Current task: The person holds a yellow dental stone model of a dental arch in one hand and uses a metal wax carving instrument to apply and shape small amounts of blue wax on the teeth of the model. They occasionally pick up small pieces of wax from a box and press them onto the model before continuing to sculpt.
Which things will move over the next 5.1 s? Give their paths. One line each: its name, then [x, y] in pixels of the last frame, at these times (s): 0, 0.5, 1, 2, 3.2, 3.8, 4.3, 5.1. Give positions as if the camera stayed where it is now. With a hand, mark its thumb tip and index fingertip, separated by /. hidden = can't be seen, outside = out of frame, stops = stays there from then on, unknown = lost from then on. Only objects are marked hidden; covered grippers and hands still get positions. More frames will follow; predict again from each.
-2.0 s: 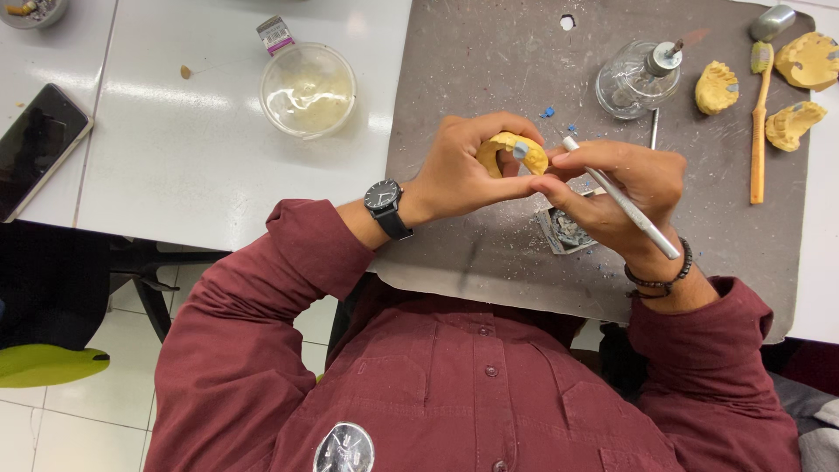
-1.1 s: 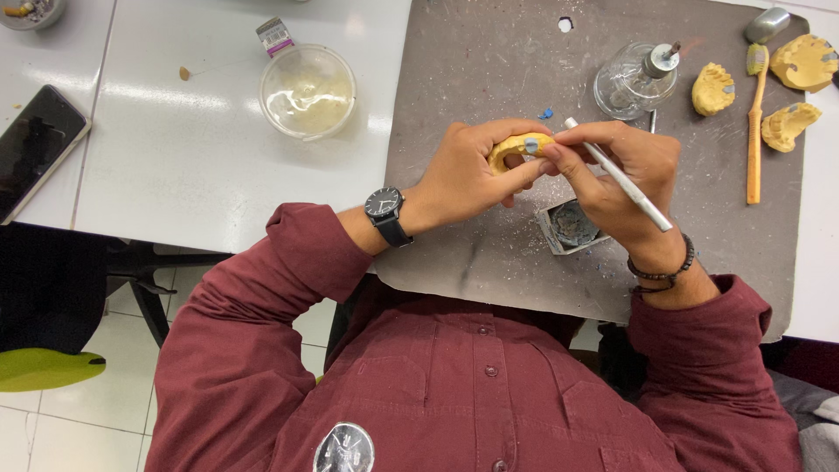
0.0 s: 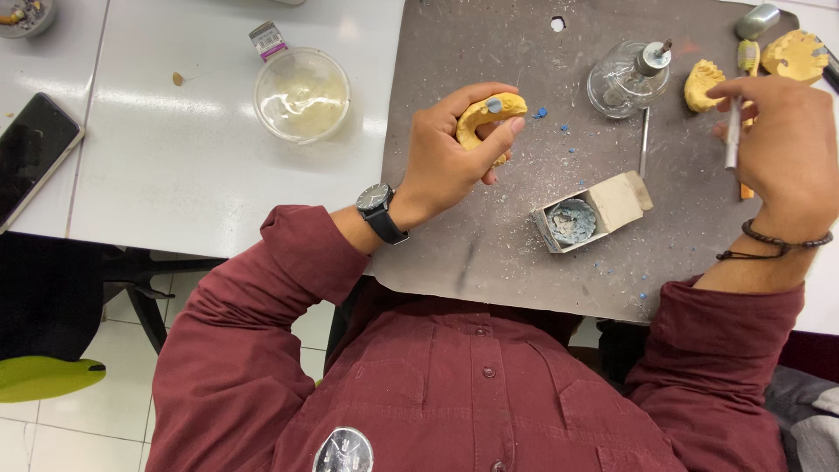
yellow dental arch model with blue wax tooth: [489, 118] [479, 115] [469, 112] [456, 101] [497, 141] [494, 136] [500, 143] [496, 148]
metal wax carving knife: [733, 131] [669, 153] stops
small blue-grey wax crown: hidden hidden hidden hidden [659, 147] [581, 124] [575, 177] [592, 158]
left hand: [516, 127]/[519, 94] [508, 124]/[509, 92] [498, 120]/[496, 87] [485, 108]/[479, 71] [525, 156]/[532, 122] [520, 152]/[529, 123] [526, 161]/[534, 127] [521, 165]/[528, 131]
right hand: [722, 130]/[715, 92] [821, 53]/[824, 35] [643, 186]/[644, 146] [585, 204]/[603, 157] [645, 164]/[669, 137] [576, 134]/[593, 115] [567, 188]/[573, 158] [601, 170]/[595, 149]

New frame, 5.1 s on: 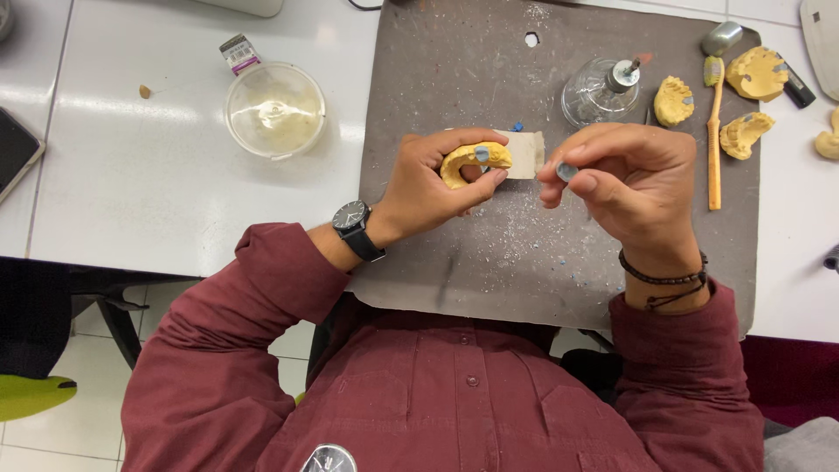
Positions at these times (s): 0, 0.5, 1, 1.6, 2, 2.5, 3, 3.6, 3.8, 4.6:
yellow dental arch model with blue wax tooth: [475, 160] [480, 163] [480, 169] [479, 168] [480, 167] [482, 168] [481, 165] [482, 168] [484, 158] [490, 131]
small blue-grey wax crown: [566, 172] [544, 135] [505, 165] [505, 163] [504, 162] [503, 163] [504, 164] [505, 167] [508, 154] [513, 131]
left hand: [500, 176]/[505, 143] [503, 179]/[509, 144] [501, 184]/[513, 145] [504, 183]/[512, 142] [503, 179]/[512, 136] [501, 178]/[513, 140] [505, 181]/[512, 129] [503, 183]/[509, 109] [495, 178]/[509, 108] [479, 143]/[501, 96]
right hand: [575, 184]/[569, 163] [541, 148]/[550, 122] [502, 173]/[506, 149] [506, 170]/[512, 155] [505, 174]/[518, 148] [504, 170]/[526, 130] [504, 176]/[518, 140] [488, 176]/[495, 142] [494, 165]/[497, 134] [497, 132]/[506, 107]

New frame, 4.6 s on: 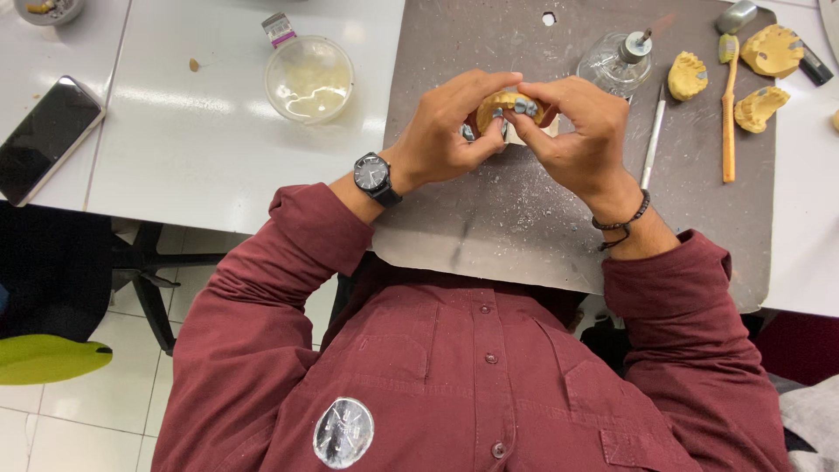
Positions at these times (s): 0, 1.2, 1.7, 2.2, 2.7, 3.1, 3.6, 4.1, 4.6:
yellow dental arch model with blue wax tooth: [507, 109] [513, 128] [513, 128] [511, 128] [511, 130] [511, 134] [511, 137] [526, 127] [518, 131]
small blue-grey wax crown: [530, 109] [534, 126] [534, 126] [532, 126] [531, 128] [532, 126] [533, 129] [546, 131] [539, 129]
left hand: [496, 121]/[518, 72] [495, 126]/[516, 98] [499, 125]/[517, 98] [496, 127]/[517, 100] [497, 128]/[515, 101] [498, 129]/[510, 104] [500, 131]/[511, 107] [501, 134]/[525, 102] [522, 140]/[522, 102]
right hand: [514, 111]/[523, 85] [513, 128]/[528, 100] [512, 129]/[527, 101] [511, 129]/[525, 102] [509, 132]/[525, 104] [509, 138]/[527, 105] [508, 141]/[528, 106] [528, 128]/[550, 108] [514, 134]/[541, 104]

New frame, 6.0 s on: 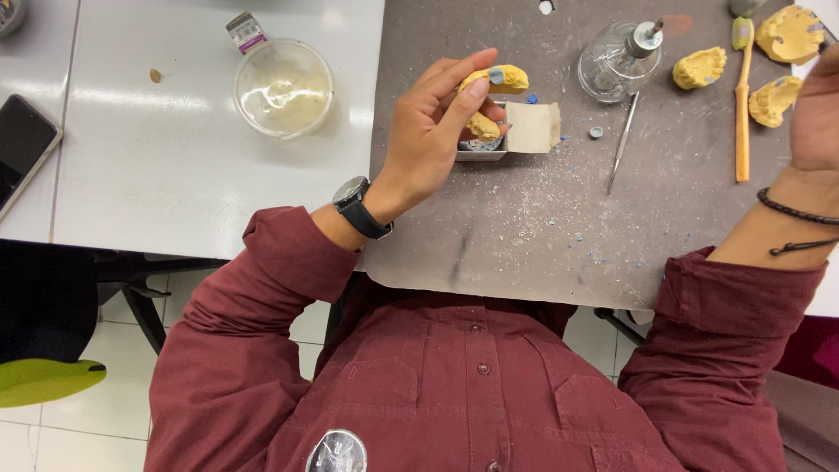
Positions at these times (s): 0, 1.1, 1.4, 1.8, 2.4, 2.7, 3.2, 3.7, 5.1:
yellow dental arch model with blue wax tooth: [493, 89] [509, 114] [498, 105] [507, 96] [507, 119] [510, 128] [524, 122] [540, 111] [540, 107]
metal wax carving knife: hidden [622, 153] [773, 85] [704, 104] [670, 118] [647, 136] [641, 135] [649, 155] [669, 152]
left hand: [478, 87]/[496, 54] [494, 104]/[510, 92] [486, 99]/[504, 76] [498, 111]/[501, 74] [490, 104]/[508, 96] [495, 109]/[510, 102] [492, 101]/[521, 95] [510, 109]/[534, 86] [520, 129]/[533, 81]
right hand: outside/[807, 44] [581, 118]/[575, 98] [747, 53]/[727, 82] [678, 114]/[718, 109] [587, 110]/[600, 91] [565, 117]/[578, 101] [568, 113]/[584, 94] [581, 111]/[604, 99] [606, 101]/[632, 94]

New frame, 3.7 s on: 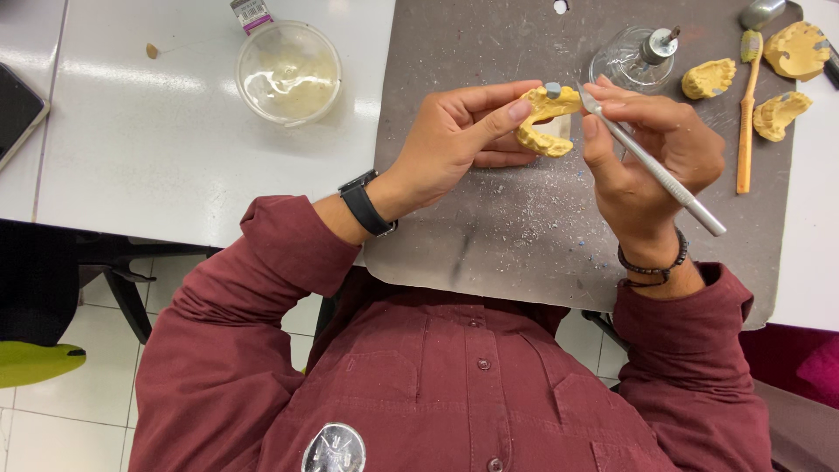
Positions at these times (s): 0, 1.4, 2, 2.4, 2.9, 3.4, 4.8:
yellow dental arch model with blue wax tooth: [548, 111] [548, 107] [520, 110] [519, 116] [521, 125] stops
metal wax carving knife: [654, 163] [674, 160] [777, 110] [722, 166] [627, 195] [633, 192] [610, 201]
left hand: [518, 108]/[542, 86] [527, 129]/[542, 81] [515, 118]/[526, 80] [516, 127]/[525, 87] [521, 132]/[528, 94] [522, 134]/[529, 96] [523, 134]/[537, 96]
right hand: [591, 114]/[614, 103] [616, 106]/[642, 100] [800, 78]/[775, 80] [647, 122]/[663, 119] [557, 142]/[579, 130] [568, 139]/[592, 130] [545, 148]/[567, 141]

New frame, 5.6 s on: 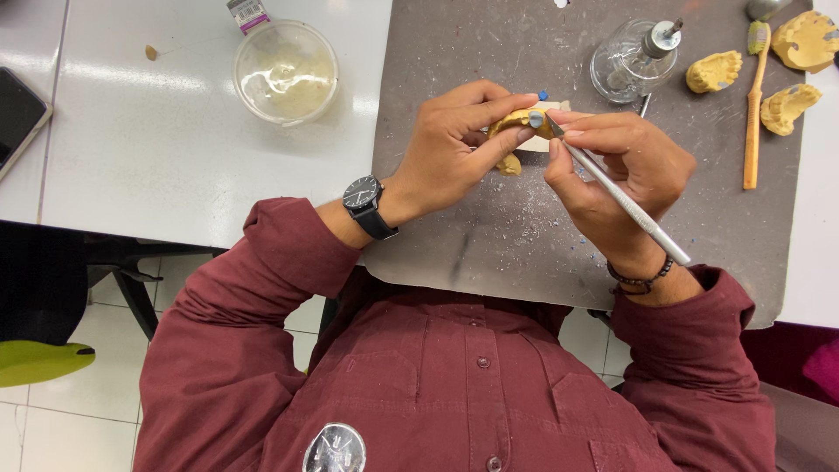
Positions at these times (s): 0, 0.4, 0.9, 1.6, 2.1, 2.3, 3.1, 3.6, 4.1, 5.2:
yellow dental arch model with blue wax tooth: [520, 125] [518, 126] [517, 125] [527, 122] [527, 121] [527, 120] [524, 126] [505, 111] [537, 128] [524, 122]
metal wax carving knife: [619, 194] [612, 196] [608, 198] [614, 206] [614, 205] [612, 203] [615, 213] [612, 195] [638, 181] [628, 186]
left hand: [521, 130]/[538, 92] [521, 132]/[538, 95] [519, 132]/[537, 94] [517, 136]/[537, 105] [520, 135]/[537, 103] [518, 134]/[536, 101] [512, 136]/[534, 105] [511, 115]/[508, 76] [532, 165]/[532, 95] [521, 153]/[530, 108]
right hand: [552, 142]/[574, 134] [546, 144]/[566, 138] [543, 144]/[565, 139] [543, 149]/[569, 144] [543, 149]/[567, 144] [543, 149]/[567, 144] [542, 155]/[570, 153] [548, 147]/[569, 139] [573, 129]/[594, 119] [566, 134]/[588, 122]

